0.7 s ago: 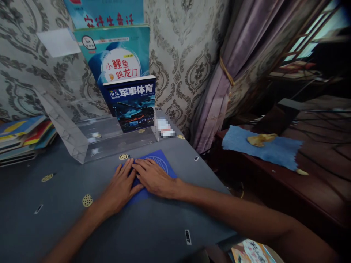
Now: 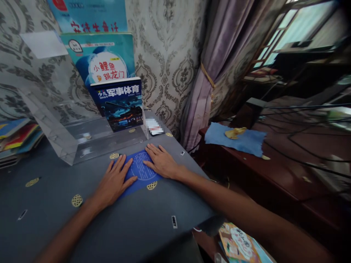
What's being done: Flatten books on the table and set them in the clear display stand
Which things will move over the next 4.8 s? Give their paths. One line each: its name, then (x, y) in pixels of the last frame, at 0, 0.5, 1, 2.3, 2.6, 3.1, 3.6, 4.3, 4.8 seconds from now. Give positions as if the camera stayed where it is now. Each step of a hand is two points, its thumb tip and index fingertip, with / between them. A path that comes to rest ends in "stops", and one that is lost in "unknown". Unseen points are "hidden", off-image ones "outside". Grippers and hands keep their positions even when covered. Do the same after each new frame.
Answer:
blue notice booklet: (137, 173) (139, 172) (143, 171) (145, 175) stops
left hand: (135, 176)/(133, 160) (131, 174)/(128, 161) (133, 167)/(136, 157) (149, 170)/(151, 166) (133, 162)/(131, 153) stops
right hand: (143, 162)/(145, 149) (146, 157)/(147, 147) (155, 159)/(160, 156) (134, 157)/(131, 153) (139, 156)/(138, 150) (141, 158)/(138, 151) (148, 182)/(141, 170) (129, 233)/(117, 217) (147, 186)/(138, 179)

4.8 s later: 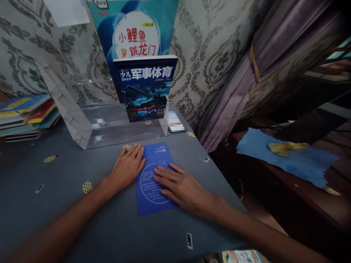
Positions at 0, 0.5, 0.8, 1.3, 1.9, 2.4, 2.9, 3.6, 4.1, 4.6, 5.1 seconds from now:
blue notice booklet: (156, 177) (156, 177) (156, 177) (156, 177) (160, 177) (159, 158) (151, 163) (142, 174) (147, 176) stops
left hand: (144, 158)/(144, 148) (143, 158)/(144, 149) (145, 204)/(147, 187) (155, 206)/(154, 179) (146, 158)/(136, 149) (136, 142)/(128, 138) (120, 148)/(117, 155) (124, 170)/(130, 168) (129, 169)/(130, 167) (138, 170)/(131, 164) (137, 169)/(134, 159)
right hand: (160, 190)/(150, 179) (162, 152)/(158, 144) (162, 152)/(157, 144) (163, 152)/(158, 144) (162, 166)/(163, 142) (167, 156)/(165, 144) (182, 154)/(170, 151) (169, 177)/(152, 173) (160, 158)/(156, 147) (171, 187)/(167, 173) (133, 243)/(121, 220)

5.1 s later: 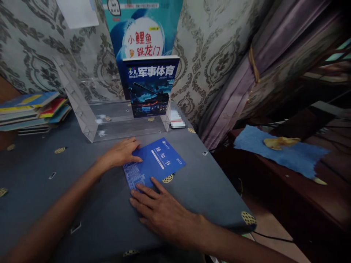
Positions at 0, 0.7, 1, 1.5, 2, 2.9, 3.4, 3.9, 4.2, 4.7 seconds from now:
blue notice booklet: (153, 165) (152, 165) (153, 159) (156, 138) (149, 134) (150, 132) (150, 117) (149, 91) (152, 78) (153, 89)
left hand: (141, 160)/(138, 152) (141, 151)/(136, 151) (142, 145)/(137, 147) (137, 137)/(133, 139) (138, 143)/(137, 144) (139, 142)/(140, 139) (136, 119)/(135, 121) (130, 102)/(131, 106) (129, 90)/(131, 95) (131, 98)/(134, 100)
right hand: (138, 221)/(127, 203) (161, 194)/(151, 182) (177, 165)/(173, 170) (169, 146)/(170, 156) (169, 144)/(168, 152) (169, 142)/(168, 149) (169, 128)/(167, 132) (170, 96)/(166, 96) (173, 80)/(169, 80) (172, 89)/(168, 90)

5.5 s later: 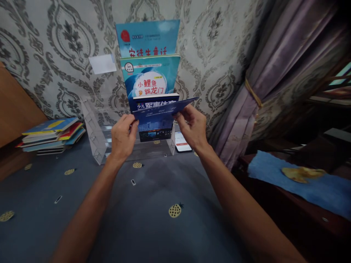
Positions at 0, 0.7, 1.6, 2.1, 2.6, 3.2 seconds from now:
right hand: (174, 112)/(172, 113) (175, 115)/(175, 116) (174, 112)/(168, 114) (173, 115)/(166, 116) (172, 117)/(170, 117) (174, 122)/(172, 123)

